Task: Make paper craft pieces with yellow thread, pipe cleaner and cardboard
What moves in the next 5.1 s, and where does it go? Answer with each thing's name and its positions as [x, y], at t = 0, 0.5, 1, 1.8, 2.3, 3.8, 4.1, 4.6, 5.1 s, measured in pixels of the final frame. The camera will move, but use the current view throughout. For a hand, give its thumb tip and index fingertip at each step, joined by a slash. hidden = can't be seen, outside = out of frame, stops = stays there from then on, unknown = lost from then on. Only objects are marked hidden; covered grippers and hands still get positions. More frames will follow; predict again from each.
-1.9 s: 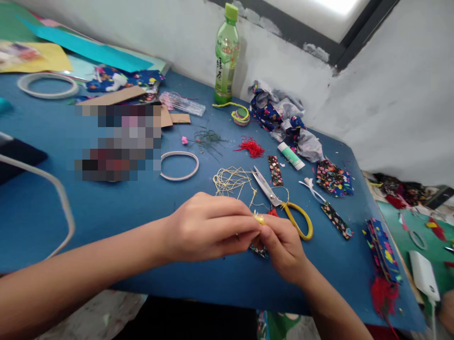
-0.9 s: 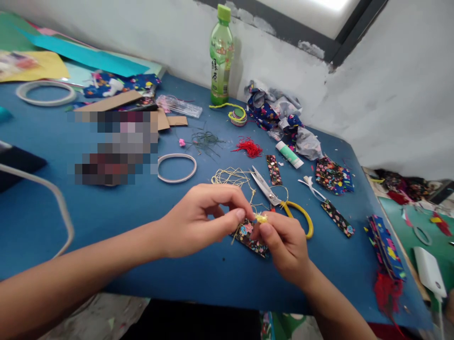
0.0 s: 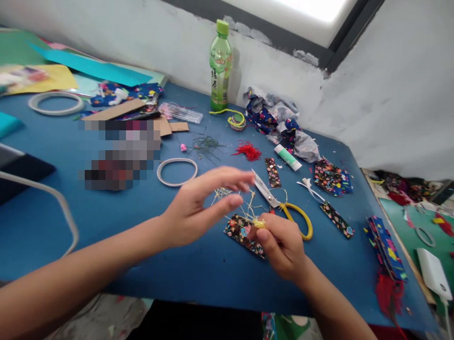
knotted yellow thread bundle: [258, 224] [262, 212] [288, 198] [256, 221] [273, 206] [244, 203] [246, 195] [298, 209] [281, 207]
left hand: [245, 202]/[258, 174] [245, 206]/[249, 215] [245, 198]/[247, 208] [250, 225]/[254, 227] [252, 214]/[254, 211] [240, 176]/[234, 182] [229, 168]/[226, 170] [204, 131]/[200, 140] [232, 177]/[240, 172]
right hand: [258, 232]/[249, 245] [280, 210]/[287, 241] [341, 191]/[341, 228] [258, 224]/[259, 241] [289, 199]/[283, 219] [255, 213]/[247, 222] [257, 217]/[248, 225] [320, 187]/[308, 192] [296, 193]/[284, 193]

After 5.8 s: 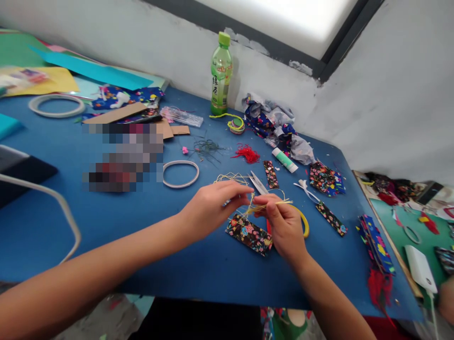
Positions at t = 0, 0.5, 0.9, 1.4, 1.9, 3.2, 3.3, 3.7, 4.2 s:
knotted yellow thread bundle: [255, 207] [259, 208] [260, 209] [260, 209] [249, 206] [239, 190] [241, 192] [266, 212] [258, 212]
left hand: [247, 200]/[254, 197] [256, 215]/[255, 210] [257, 217]/[256, 206] [258, 212]/[256, 217] [257, 199]/[247, 208] [233, 188]/[251, 174] [234, 192]/[253, 177] [253, 217]/[271, 210] [252, 212]/[249, 220]
right hand: [268, 203]/[254, 201] [250, 217]/[250, 198] [257, 210]/[260, 199] [272, 204]/[271, 195] [264, 204]/[261, 199] [242, 200]/[247, 177] [251, 201]/[247, 188] [251, 206]/[249, 212] [281, 204]/[272, 208]

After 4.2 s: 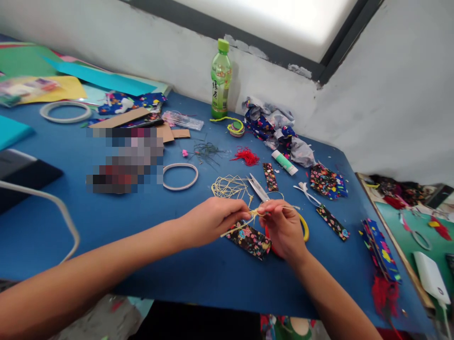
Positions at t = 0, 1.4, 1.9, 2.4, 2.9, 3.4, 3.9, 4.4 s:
knotted yellow thread bundle: [254, 214] [259, 218] [321, 205] [265, 226] [249, 199] [241, 180] [249, 197] [278, 196]
left hand: [247, 215]/[245, 223] [248, 219]/[247, 226] [239, 199]/[237, 205] [252, 224]/[257, 203] [241, 200]/[240, 212] [236, 183]/[239, 192] [243, 201]/[242, 212] [244, 207]/[242, 216]
right hand: [276, 207]/[268, 211] [278, 206]/[270, 218] [352, 186]/[336, 197] [285, 205]/[276, 219] [341, 184]/[329, 194] [257, 203]/[249, 202] [246, 205]/[241, 182] [297, 188]/[295, 189]

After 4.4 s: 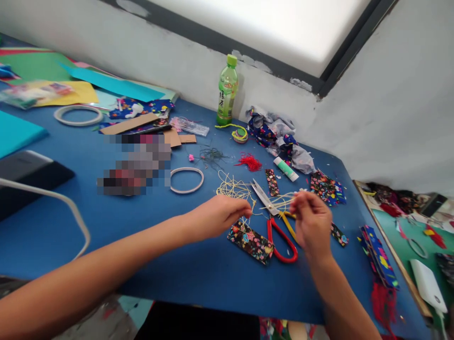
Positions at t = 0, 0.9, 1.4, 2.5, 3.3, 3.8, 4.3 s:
knotted yellow thread bundle: [282, 201] [254, 213] [292, 195] [260, 215] [258, 215] [388, 289] hidden
left hand: [249, 212]/[247, 220] [249, 209]/[246, 213] [235, 185]/[234, 187] [252, 217]/[252, 224] [251, 208]/[252, 212] [249, 245]/[253, 231] [239, 232]/[247, 234]
right hand: [300, 194]/[298, 195] [262, 219]/[261, 227] [299, 195]/[292, 188] [274, 209]/[273, 213] [272, 211]/[273, 218] [359, 274]/[342, 273] unknown

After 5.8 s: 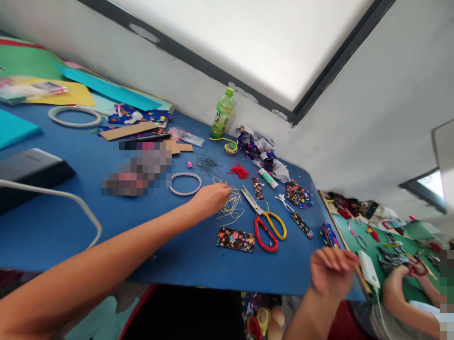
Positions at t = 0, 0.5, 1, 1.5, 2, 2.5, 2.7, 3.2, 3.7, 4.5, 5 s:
pile of loose yellow threads: [230, 201] [228, 196] [225, 194] [227, 196] [225, 194] [231, 194] [234, 196] [224, 195] [236, 204] [227, 201] [222, 209]
scissors with red and yellow handles: [259, 211] [259, 211] [259, 211] [259, 211] [259, 211] [259, 211] [259, 211] [261, 212] [278, 223] [287, 221] [287, 221]
left hand: [229, 198]/[229, 200] [227, 203]/[225, 206] [220, 185]/[217, 184] [222, 196]/[225, 196] [219, 189]/[223, 189] [233, 201]/[234, 186] [229, 196]/[232, 198] [221, 199]/[219, 188] [227, 204]/[235, 202] [222, 210]/[228, 211] [213, 169]/[212, 169]
right hand: [330, 241]/[328, 241] [264, 207]/[265, 211] unknown

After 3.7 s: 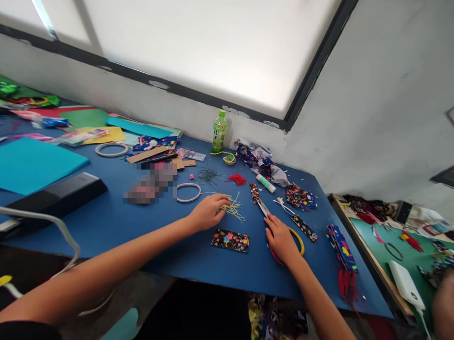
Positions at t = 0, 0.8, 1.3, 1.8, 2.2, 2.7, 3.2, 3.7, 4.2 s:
pile of loose yellow threads: [231, 208] [223, 206] [218, 213] [223, 154] [211, 160] [215, 164] stops
yellow pipe cleaner: [225, 152] [225, 152] [225, 152] [225, 152] [225, 152] [220, 152] [222, 151] [226, 152] [233, 187]
left hand: [221, 207]/[229, 206] [217, 213]/[224, 214] [210, 178]/[211, 179] [215, 178]/[216, 181] [208, 174]/[212, 175] [199, 170]/[198, 166] [206, 178]/[206, 175] [211, 174]/[211, 177] [233, 183]/[235, 185]
right hand: [269, 229]/[263, 219] [219, 218]/[219, 203] [227, 213]/[219, 214] [218, 151]/[220, 149] [210, 159]/[212, 156] [216, 153]/[218, 151] [212, 161]/[213, 159] [233, 154]/[237, 152] [234, 178]/[231, 181]

